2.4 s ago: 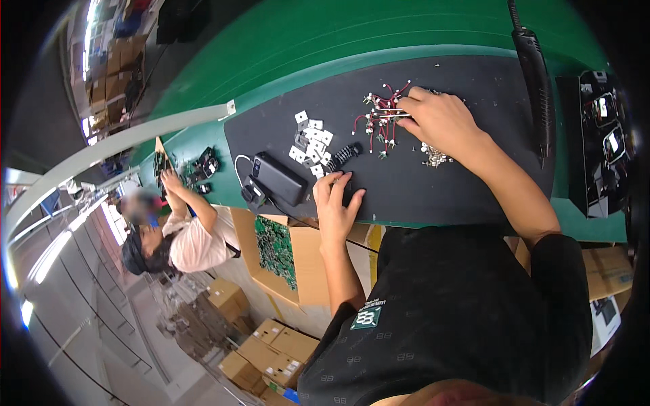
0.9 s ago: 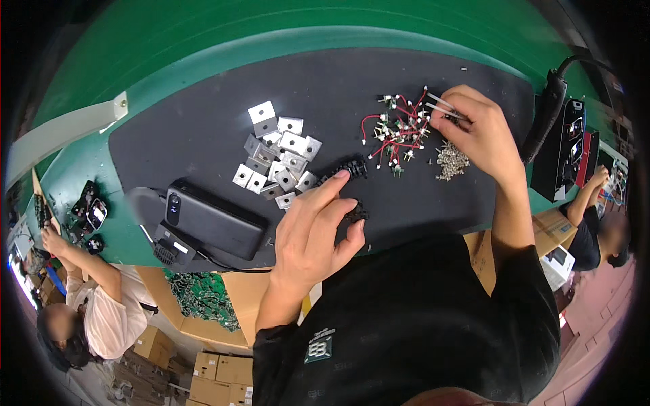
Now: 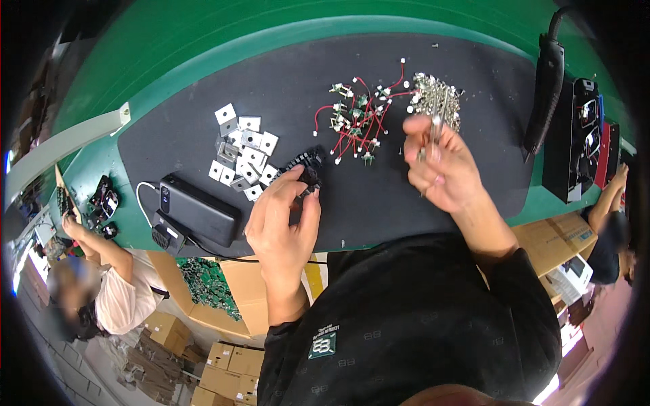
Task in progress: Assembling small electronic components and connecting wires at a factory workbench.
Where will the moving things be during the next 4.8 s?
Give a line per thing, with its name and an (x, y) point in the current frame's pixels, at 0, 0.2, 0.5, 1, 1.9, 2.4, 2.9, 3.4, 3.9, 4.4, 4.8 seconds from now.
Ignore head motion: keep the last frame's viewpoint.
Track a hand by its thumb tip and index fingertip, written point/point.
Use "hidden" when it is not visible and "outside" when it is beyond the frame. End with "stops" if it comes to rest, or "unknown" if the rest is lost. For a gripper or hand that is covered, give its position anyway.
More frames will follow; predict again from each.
metal tweezers: (435, 132) (465, 148) (494, 198) (501, 228) (471, 240) (453, 238) (448, 215) (453, 223) (448, 188) (447, 182) (444, 179)
small black plastic housing: (309, 180) (301, 194) (331, 210) (428, 225) (418, 226) (417, 220) (409, 195) (400, 197) (406, 192) stops
small green circuit board with red wire: (422, 155) (442, 176) (454, 191) (449, 225) (430, 227) (422, 221) (420, 197) (422, 203) (419, 191) stops
left hand: (309, 192)/(298, 186) (307, 189)/(299, 187) (338, 199)/(342, 180) (439, 241)/(439, 203) (433, 248)/(434, 192) (430, 237)/(428, 179) (419, 204)/(407, 157) (399, 201)/(404, 165) (396, 190)/(408, 173) (401, 195)/(407, 168) (402, 199)/(403, 169)
right hand: (432, 148)/(411, 126) (453, 174)/(446, 165) (457, 211)/(463, 197) (458, 234)/(460, 221) (439, 229)/(445, 225) (435, 223)/(437, 219) (429, 202)/(433, 193) (433, 207)/(438, 201) (427, 198)/(429, 180) stops

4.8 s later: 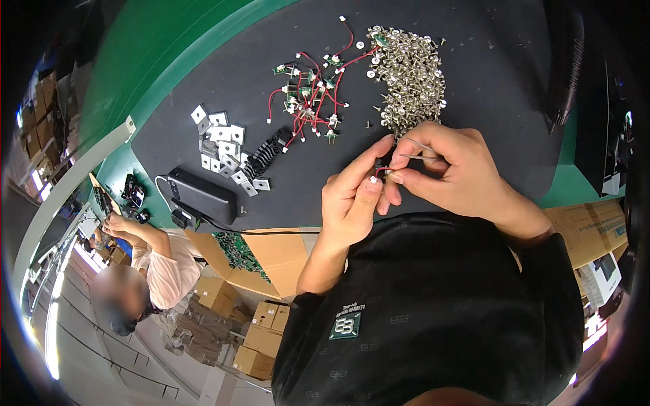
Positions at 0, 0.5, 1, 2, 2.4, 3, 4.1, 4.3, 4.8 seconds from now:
metal tweezers: (427, 153) (425, 156) (438, 149) (459, 121) (442, 122) (442, 121) hidden hidden hidden
small black plastic housing: (381, 167) (382, 163) (384, 165) (366, 179) hidden hidden (387, 164) (399, 180) (418, 188)
small green circuit board with red wire: (389, 172) (392, 166) (392, 162) (420, 162) (413, 168) (414, 166) (582, 78) hidden hidden
left hand: (375, 177)/(384, 140) (378, 170)/(383, 135) (374, 174)/(386, 137) (391, 181)/(381, 165) (416, 176)/(399, 158) (411, 172)/(400, 161) (385, 171)/(391, 143) (397, 180)/(410, 165) (418, 192)/(423, 168)
right hand: (404, 174)/(403, 152) (404, 166)/(406, 155) (407, 161)/(410, 148) (425, 162)/(438, 144) (423, 168)/(430, 151) (423, 165)/(431, 149) (589, 97)/(600, 102) unknown

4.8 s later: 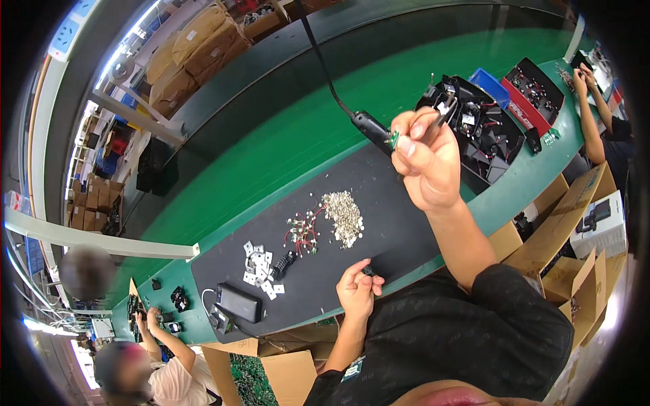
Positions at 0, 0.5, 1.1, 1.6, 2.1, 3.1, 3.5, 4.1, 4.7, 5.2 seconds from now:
metal tweezers: (437, 124) (414, 175) (371, 218) (367, 214) (369, 222) (370, 235) (370, 236) (369, 221) (375, 225) (373, 226)
small black plastic housing: (368, 271) (371, 231) (346, 246) (343, 244) (343, 246) (348, 250) stops
small green circuit board with red wire: (394, 140) (389, 200) (350, 239) (346, 235) (347, 238) stops
left hand: (368, 273)/(367, 259) (376, 240)/(366, 215) (349, 254)/(342, 228) (348, 249)/(341, 228) (348, 251)/(341, 230) (355, 260)/(345, 238) (352, 256)/(343, 234) stops
right hand: (401, 143)/(417, 131) (392, 205)/(398, 183) (358, 243)/(356, 229) (356, 240)/(355, 228) (357, 241)/(355, 231) (352, 246)/(360, 236) (354, 246)/(362, 237) (358, 243)/(358, 232) (362, 243)/(366, 234) (359, 242)/(366, 232)

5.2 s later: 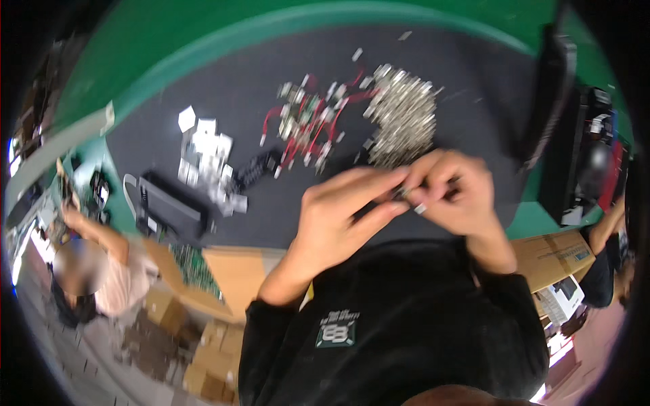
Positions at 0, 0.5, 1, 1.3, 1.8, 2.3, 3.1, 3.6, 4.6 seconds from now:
metal tweezers: (451, 188) hidden hidden hidden hidden (407, 5) outside outside (421, 122)
small black plastic housing: (399, 194) (381, 166) (360, 164) (353, 181) (347, 195) (344, 201) (326, 197) (322, 198) (339, 210)
left hand: (397, 203)/(400, 169) (372, 178)/(381, 150) (359, 175)/(368, 146) (354, 190)/(360, 165) (354, 202)/(356, 180) (348, 207)/(350, 185) (330, 202)/(331, 183) (327, 199)/(331, 179) (344, 217)/(342, 196)

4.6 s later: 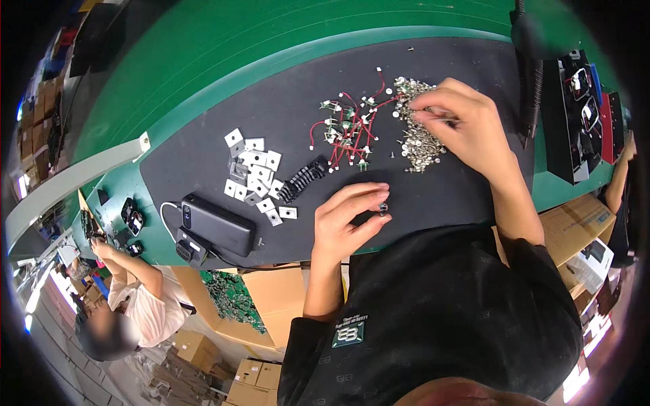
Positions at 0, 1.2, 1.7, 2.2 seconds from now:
metal tweezers: (439, 115) (493, 130) (490, 161) (495, 135)
small black plastic housing: (382, 208) (429, 169) stops
small green circuit board with red wire: (404, 92) (439, 158) (440, 164) (455, 162)
left hand: (387, 215)/(384, 193) (432, 186)/(430, 147) (425, 190)/(424, 149) (434, 187)/(426, 154)
right hand: (425, 116)/(419, 103) (455, 150)/(453, 135) (450, 170)/(449, 156) (459, 166)/(460, 153)

